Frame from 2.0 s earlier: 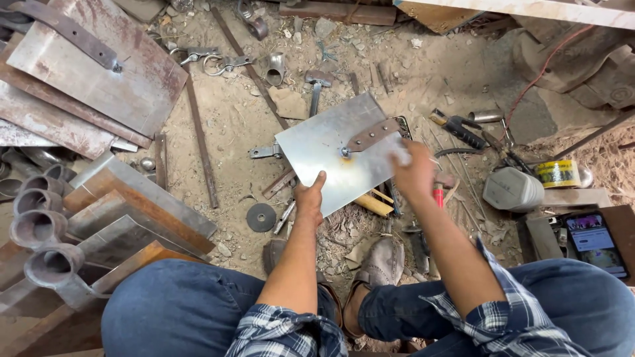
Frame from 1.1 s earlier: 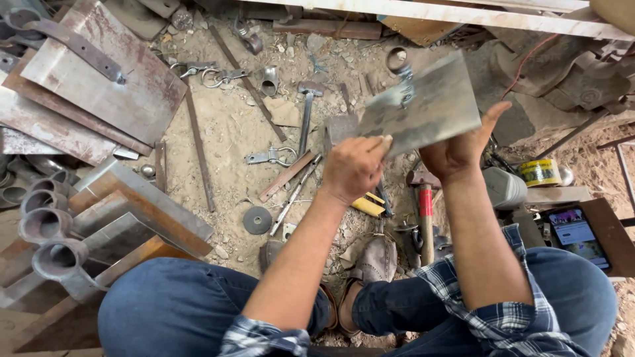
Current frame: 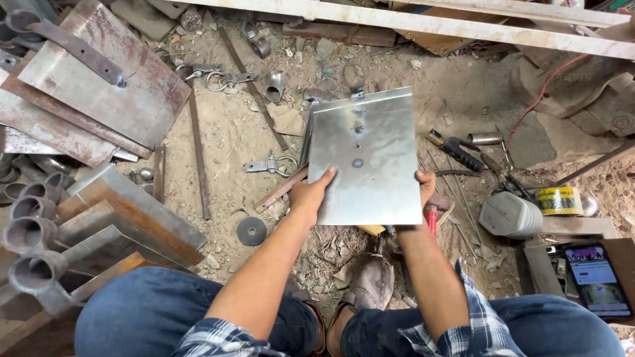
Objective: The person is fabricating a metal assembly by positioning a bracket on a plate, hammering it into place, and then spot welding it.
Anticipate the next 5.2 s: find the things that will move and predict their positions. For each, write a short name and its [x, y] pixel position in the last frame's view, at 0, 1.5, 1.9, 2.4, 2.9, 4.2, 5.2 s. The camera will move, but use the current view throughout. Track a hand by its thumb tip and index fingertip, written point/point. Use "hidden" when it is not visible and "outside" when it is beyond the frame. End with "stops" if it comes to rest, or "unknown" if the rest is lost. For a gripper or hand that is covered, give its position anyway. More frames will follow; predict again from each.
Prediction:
steel plate with ring-ended bracket: [364, 159] [350, 162] stops
left hand: [338, 174]/[330, 181] [331, 177]/[319, 182] [330, 175]/[316, 181] [330, 175]/[313, 182] [331, 175]/[313, 183] [327, 175]/[314, 181] [328, 175]/[310, 186]
right hand: [418, 173]/[398, 155] [439, 196]/[438, 191] [423, 216]/[440, 205] [354, 163]/[348, 152] [357, 164]/[358, 152] [406, 165]/[407, 171] [360, 144]/[360, 134]

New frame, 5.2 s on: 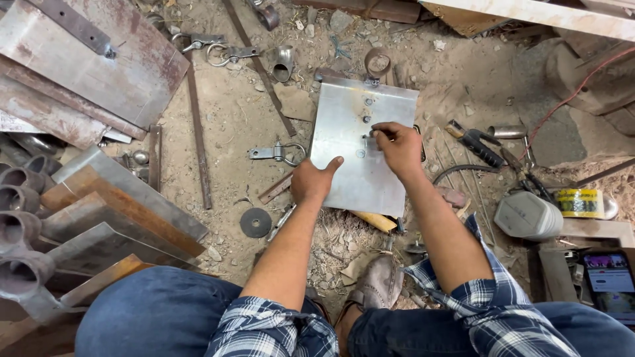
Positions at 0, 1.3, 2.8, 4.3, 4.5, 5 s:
black and yellow welding electrode holder: [476, 145] [476, 145] [476, 145] [496, 140] [513, 138] [504, 170]
short dark metal rod: [381, 134] [379, 133] [472, 175] hidden hidden hidden
left hand: [343, 162]/[322, 172] [346, 162]/[323, 170] [342, 157]/[327, 159] [345, 161]/[328, 163] stops
right hand: [381, 130]/[381, 119] [373, 142]/[376, 129] [464, 177]/[470, 172] [486, 169]/[517, 143] [497, 168]/[554, 142] [489, 185]/[549, 203]

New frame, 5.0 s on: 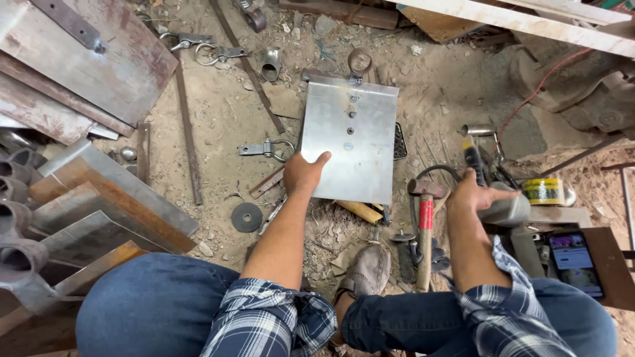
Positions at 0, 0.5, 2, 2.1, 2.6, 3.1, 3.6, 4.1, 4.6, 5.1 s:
black and yellow welding electrode holder: [473, 162] [468, 150] [395, 154] [386, 156] [385, 149] [383, 148] [380, 149] [386, 146] [381, 149] [385, 153]
left hand: [329, 156]/[315, 162] [329, 156]/[314, 161] [326, 157]/[315, 155] [325, 157]/[314, 153] [323, 158]/[316, 153] [320, 157]/[319, 158] [318, 156]/[318, 161] [320, 157]/[318, 158] [316, 157]/[318, 155] [317, 166]/[319, 164]
right hand: [461, 177]/[513, 191] [468, 163]/[468, 159] [394, 176]/[408, 158] [385, 188]/[407, 156] [385, 180]/[405, 148] [384, 181]/[404, 149] [381, 182]/[397, 149] [381, 179]/[400, 149] stops

